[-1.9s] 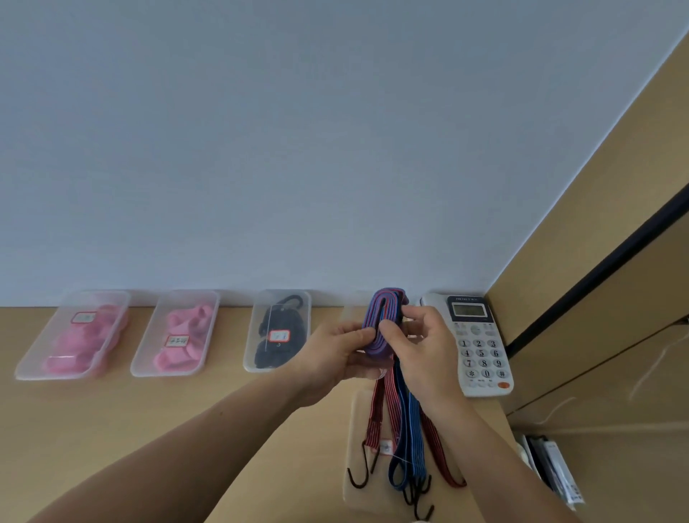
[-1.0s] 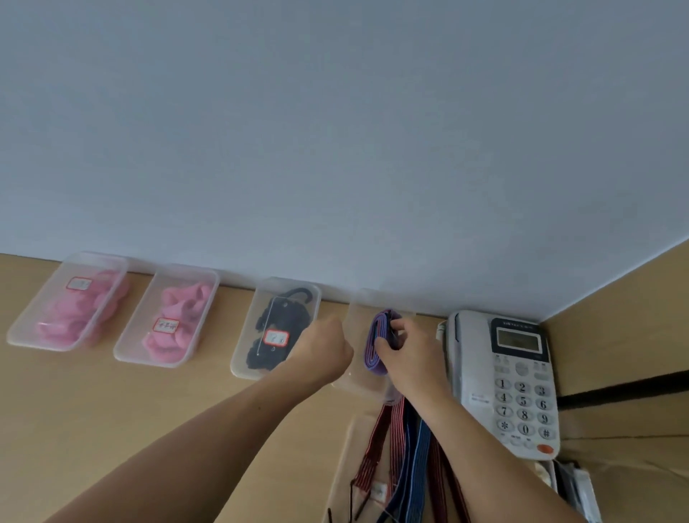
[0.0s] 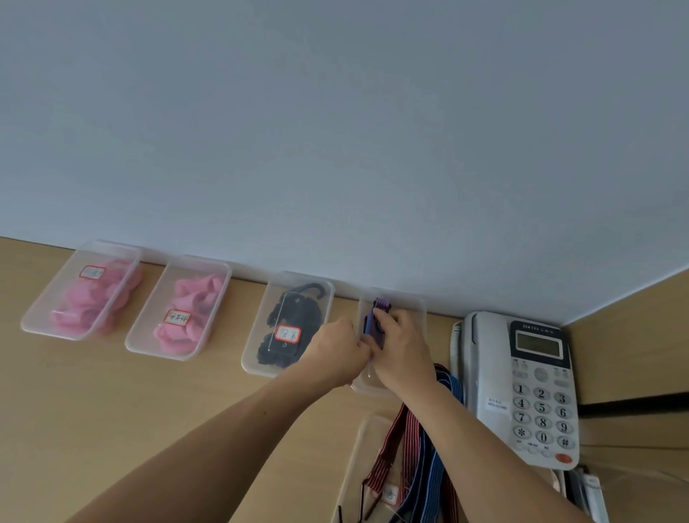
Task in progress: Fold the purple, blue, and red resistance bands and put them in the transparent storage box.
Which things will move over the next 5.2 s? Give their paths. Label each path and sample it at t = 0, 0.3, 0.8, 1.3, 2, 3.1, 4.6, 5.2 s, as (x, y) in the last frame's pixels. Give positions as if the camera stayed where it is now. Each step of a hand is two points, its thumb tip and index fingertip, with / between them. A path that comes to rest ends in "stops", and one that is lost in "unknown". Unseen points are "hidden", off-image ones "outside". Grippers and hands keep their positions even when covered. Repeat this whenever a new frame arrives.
purple striped elastic band with hooks: (376, 321) (374, 336) (387, 357) stops
blue striped elastic band with hooks: (427, 469) (427, 469) (427, 469) (432, 465) (476, 448) (485, 394) (495, 385) (485, 377)
left hand: (362, 338)/(351, 336) (346, 336)/(353, 323) (411, 409)/(429, 402) (433, 450)/(444, 433) (512, 499)/(553, 451) (515, 414)/(512, 412) (529, 407)/(542, 413) (506, 385)/(513, 388)
right hand: (365, 334)/(374, 307) (390, 341)/(382, 314) (451, 452)/(460, 442) (427, 497)/(439, 501) (528, 435)/(518, 430) (512, 472)/(493, 455) (521, 458)/(502, 477) (539, 451)/(487, 469)

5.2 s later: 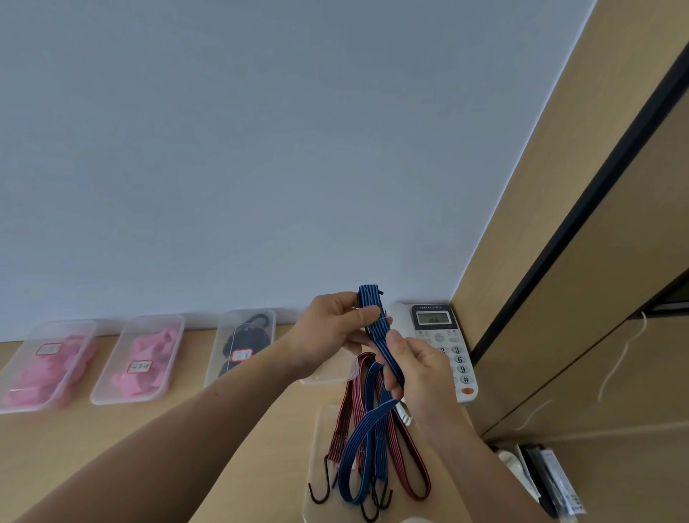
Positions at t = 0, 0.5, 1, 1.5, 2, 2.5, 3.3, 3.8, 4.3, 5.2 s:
blue striped elastic band with hooks: (377, 324) (391, 350) (384, 328) (387, 364) (386, 376) (387, 345) (395, 375) (390, 342) (397, 355) (394, 342)
left hand: (375, 309)/(383, 313) (371, 338)/(397, 320) (386, 319)/(394, 338) (382, 350)/(388, 343) (362, 366)/(379, 328) (392, 342)/(395, 339) (369, 360)/(393, 339) (390, 341)/(396, 337) (389, 347)/(402, 314) (394, 331)/(407, 353)
right hand: (392, 332)/(378, 365) (396, 326)/(380, 364) (389, 342)/(380, 363) (396, 358)/(376, 392) (390, 365)/(382, 400) (399, 359)/(382, 390) (403, 356)/(380, 390) (399, 361)/(381, 386) (411, 350)/(385, 380) (391, 357)/(381, 346)

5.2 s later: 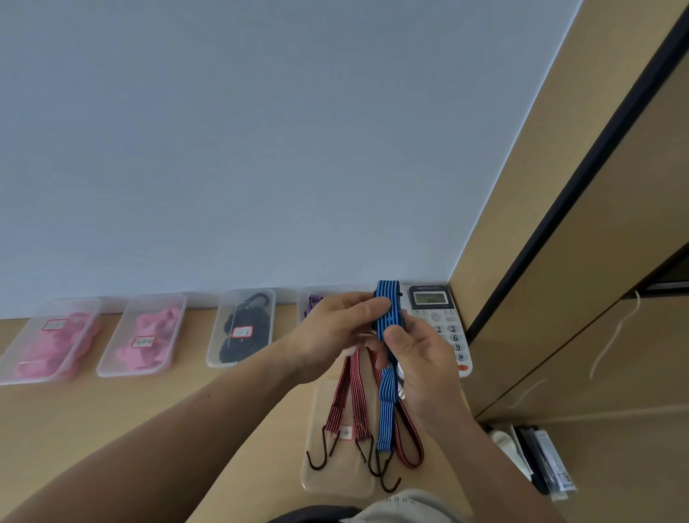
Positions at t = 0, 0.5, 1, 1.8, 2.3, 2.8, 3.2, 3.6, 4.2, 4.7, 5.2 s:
blue striped elastic band with hooks: (389, 312) (385, 297) (391, 314) (378, 302) (384, 293) (392, 311) (384, 295) (374, 285) (390, 311) (383, 299) (375, 283)
left hand: (388, 301)/(401, 323) (386, 291)/(379, 274) (386, 319)/(389, 280) (383, 298)/(388, 322) (379, 298)/(383, 265) (373, 308)/(391, 278) (374, 291)/(387, 285) (379, 297)/(379, 277) (383, 317)/(390, 281) (370, 300)/(379, 289) (375, 300)/(375, 274)
right hand: (385, 325)/(376, 317) (397, 318)/(378, 348) (407, 309)/(371, 343) (383, 321)/(369, 328) (392, 312)/(378, 345) (410, 293)/(379, 330) (395, 303)/(380, 323) (383, 313)/(376, 340) (400, 301)/(375, 338) (388, 312)/(378, 324) (386, 314)/(376, 342)

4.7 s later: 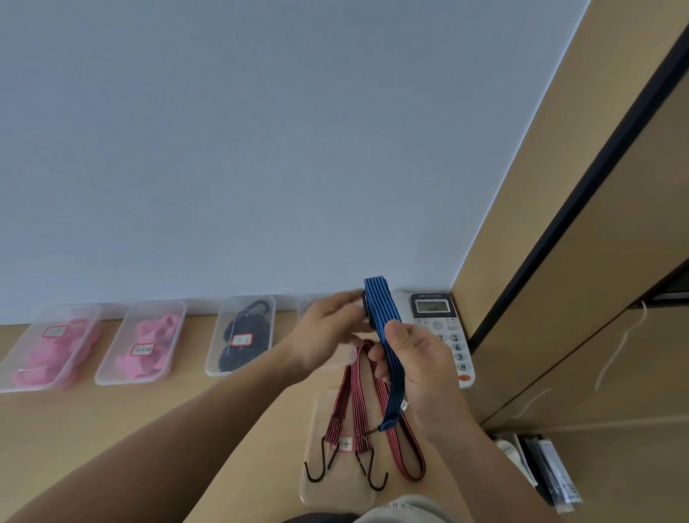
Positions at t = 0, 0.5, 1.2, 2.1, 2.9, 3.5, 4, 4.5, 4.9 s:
blue striped elastic band with hooks: (383, 311) (374, 294) (388, 323) (375, 292) (380, 321) (294, 315) (314, 322) (333, 310) (322, 302)
left hand: (370, 311)/(380, 299) (375, 311)/(375, 284) (365, 326)/(377, 276) (380, 303)/(372, 279) (368, 331)/(383, 317) (304, 327)/(318, 322) (320, 336)/(327, 346) (318, 338)/(326, 313) (305, 340)/(311, 332)
right hand: (389, 325)/(378, 336) (386, 326)/(376, 355) (398, 316)/(375, 336) (382, 331)/(374, 353) (385, 327)/(377, 311) (315, 319)/(327, 321) (328, 335)/(336, 332) (341, 318)/(347, 314) (332, 316)/(338, 313)

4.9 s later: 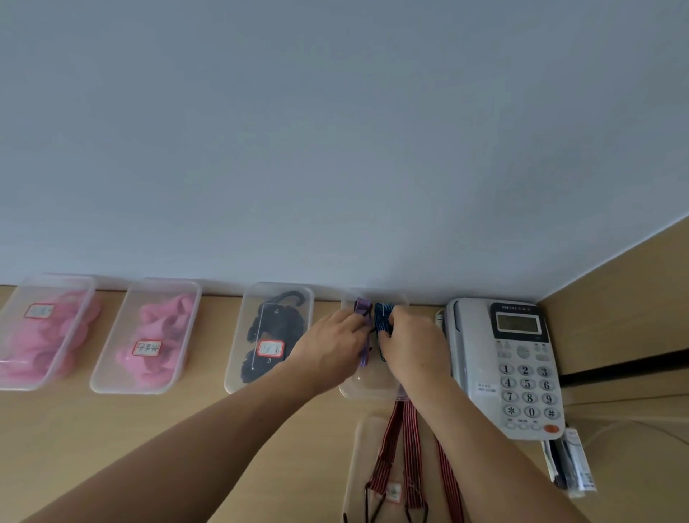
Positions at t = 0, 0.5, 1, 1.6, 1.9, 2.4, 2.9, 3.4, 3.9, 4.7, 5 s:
blue striped elastic band with hooks: (382, 321) (376, 318) (379, 340) (407, 380) stops
red striped elastic band with hooks: (411, 451) (411, 451) (411, 451) (411, 451) (419, 453) (462, 466) (523, 443) (513, 437) (522, 431) (551, 506) (542, 446)
left hand: (349, 354)/(358, 343) (357, 346)/(359, 347) (357, 345)/(369, 316) (400, 440)/(410, 424) (401, 459)/(412, 444) (462, 463)/(471, 420) (540, 426)/(546, 434) (517, 393)/(509, 396) (535, 425)/(522, 430) (505, 455)/(559, 433) (526, 425)/(555, 441)
right hand: (386, 327)/(394, 322) (382, 340)/(388, 336) (394, 366)/(394, 328) (419, 488)/(432, 484) (405, 491)/(425, 473) (464, 459)/(467, 449) (564, 443)/(567, 430) (557, 495)/(513, 453) (553, 490)/(530, 477) outside (600, 496)/(539, 488)

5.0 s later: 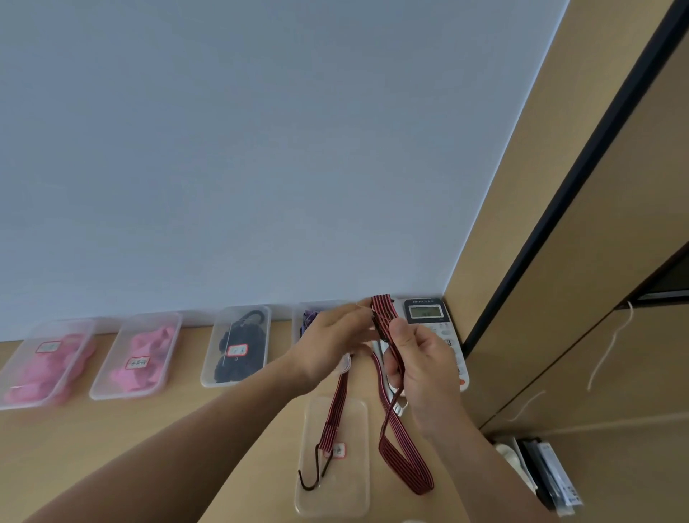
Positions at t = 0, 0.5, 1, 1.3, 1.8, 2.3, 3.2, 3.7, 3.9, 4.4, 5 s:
red striped elastic band with hooks: (386, 327) (383, 315) (391, 336) (392, 347) (381, 322) (381, 328) (389, 330) (381, 318) (384, 330) (393, 345) (376, 324)
left hand: (374, 314)/(394, 323) (377, 311)/(391, 311) (379, 324)/(383, 327) (366, 338)/(394, 314) (379, 314)/(390, 324) (374, 321)/(381, 303) (382, 311)/(394, 335) (380, 323)/(388, 318) (379, 332)/(391, 329) (363, 342)/(392, 314) (378, 319)/(384, 320)
right hand: (393, 322)/(386, 348) (391, 330)/(389, 368) (408, 318)/(384, 362) (398, 323)/(379, 358) (386, 338)/(373, 350) (388, 334)/(385, 375) (400, 325)/(377, 347) (391, 332)/(391, 371) (396, 329)/(388, 371) (403, 322)/(380, 355) (386, 343)/(375, 358)

